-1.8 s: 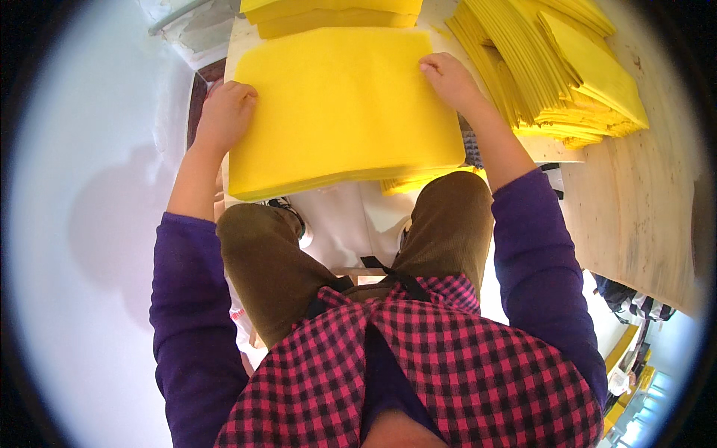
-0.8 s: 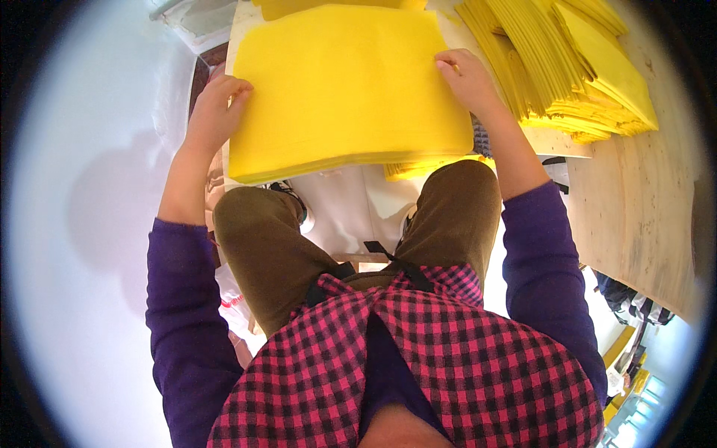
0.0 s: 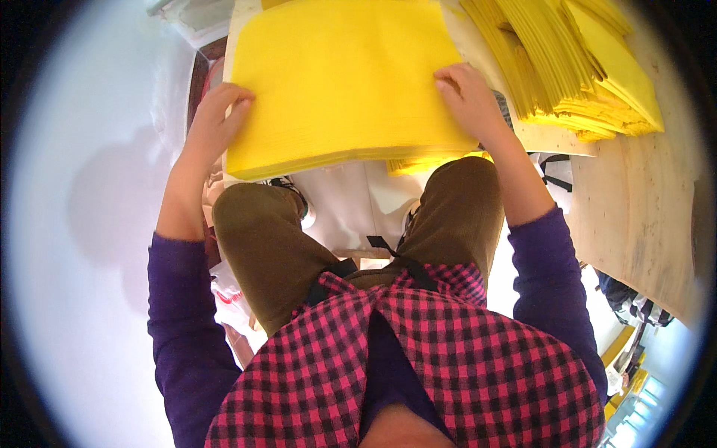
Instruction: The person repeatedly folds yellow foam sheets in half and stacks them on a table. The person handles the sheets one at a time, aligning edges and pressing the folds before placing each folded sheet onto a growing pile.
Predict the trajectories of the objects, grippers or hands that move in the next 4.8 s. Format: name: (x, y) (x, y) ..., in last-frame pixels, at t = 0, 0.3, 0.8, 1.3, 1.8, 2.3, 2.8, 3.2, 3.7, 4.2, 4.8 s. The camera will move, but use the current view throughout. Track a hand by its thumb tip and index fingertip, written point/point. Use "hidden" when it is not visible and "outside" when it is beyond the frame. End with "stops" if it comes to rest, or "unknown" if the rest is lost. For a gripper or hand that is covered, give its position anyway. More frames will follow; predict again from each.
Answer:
left hand: (246, 103)/(248, 96) (236, 107)/(238, 103) (234, 108)/(237, 104) (232, 111)/(235, 108) (236, 109)/(240, 104) (253, 129)/(253, 107) (251, 131)/(253, 111) stops
right hand: (441, 83)/(441, 75) (452, 85)/(452, 78) (448, 81)/(449, 74) (445, 95)/(446, 87) (444, 86)/(446, 79) (448, 103)/(450, 78) (479, 104)/(479, 89) (475, 98)/(477, 89) (470, 97)/(474, 87) (473, 100)/(476, 88) (471, 103)/(474, 93)

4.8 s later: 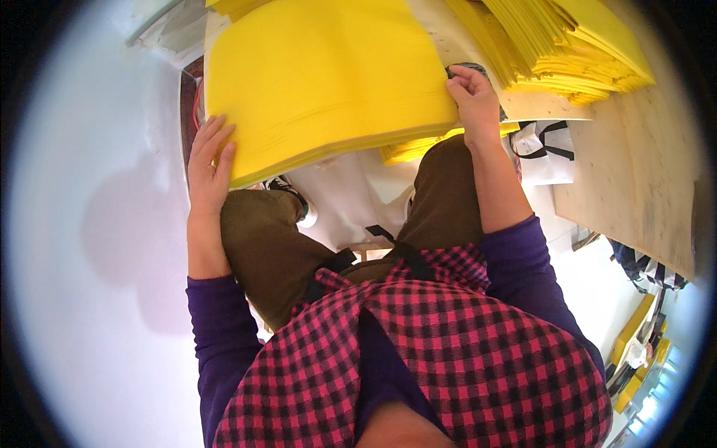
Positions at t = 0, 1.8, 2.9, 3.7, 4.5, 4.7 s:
left hand: (230, 142)/(230, 127) (358, 87)/(359, 61) (379, 98)/(384, 72) (385, 104)/(386, 73) stops
right hand: (448, 80)/(450, 69) (454, 92)/(436, 71) (432, 105)/(430, 78) (438, 109)/(431, 81) stops

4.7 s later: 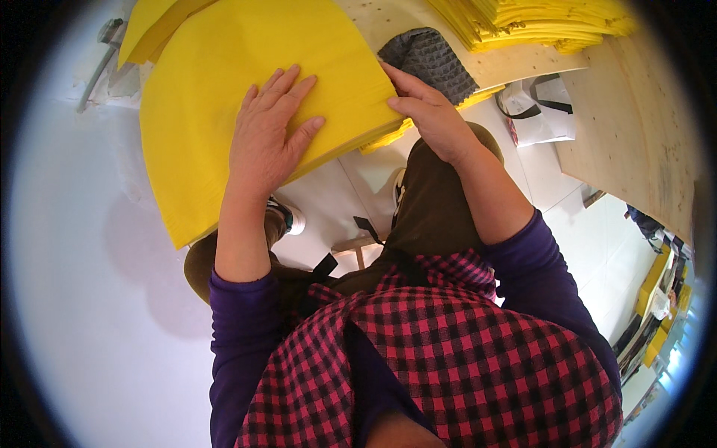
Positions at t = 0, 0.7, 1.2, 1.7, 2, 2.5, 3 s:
bunch of flat yellow foam sheets: (255, 99) (242, 100) (233, 102) (233, 100) (231, 104) (229, 108) (227, 112)
left hand: (319, 117)/(310, 78) (331, 126)/(310, 78) (311, 110)/(307, 76) (300, 103)/(302, 77) (300, 102)/(300, 76) unknown
right hand: (389, 100)/(375, 67) (375, 81)/(376, 44) (360, 34)/(360, 23) (426, 65)/(431, 61) (426, 59)/(423, 53) (385, 78)/(383, 74) (372, 60)/(375, 59)

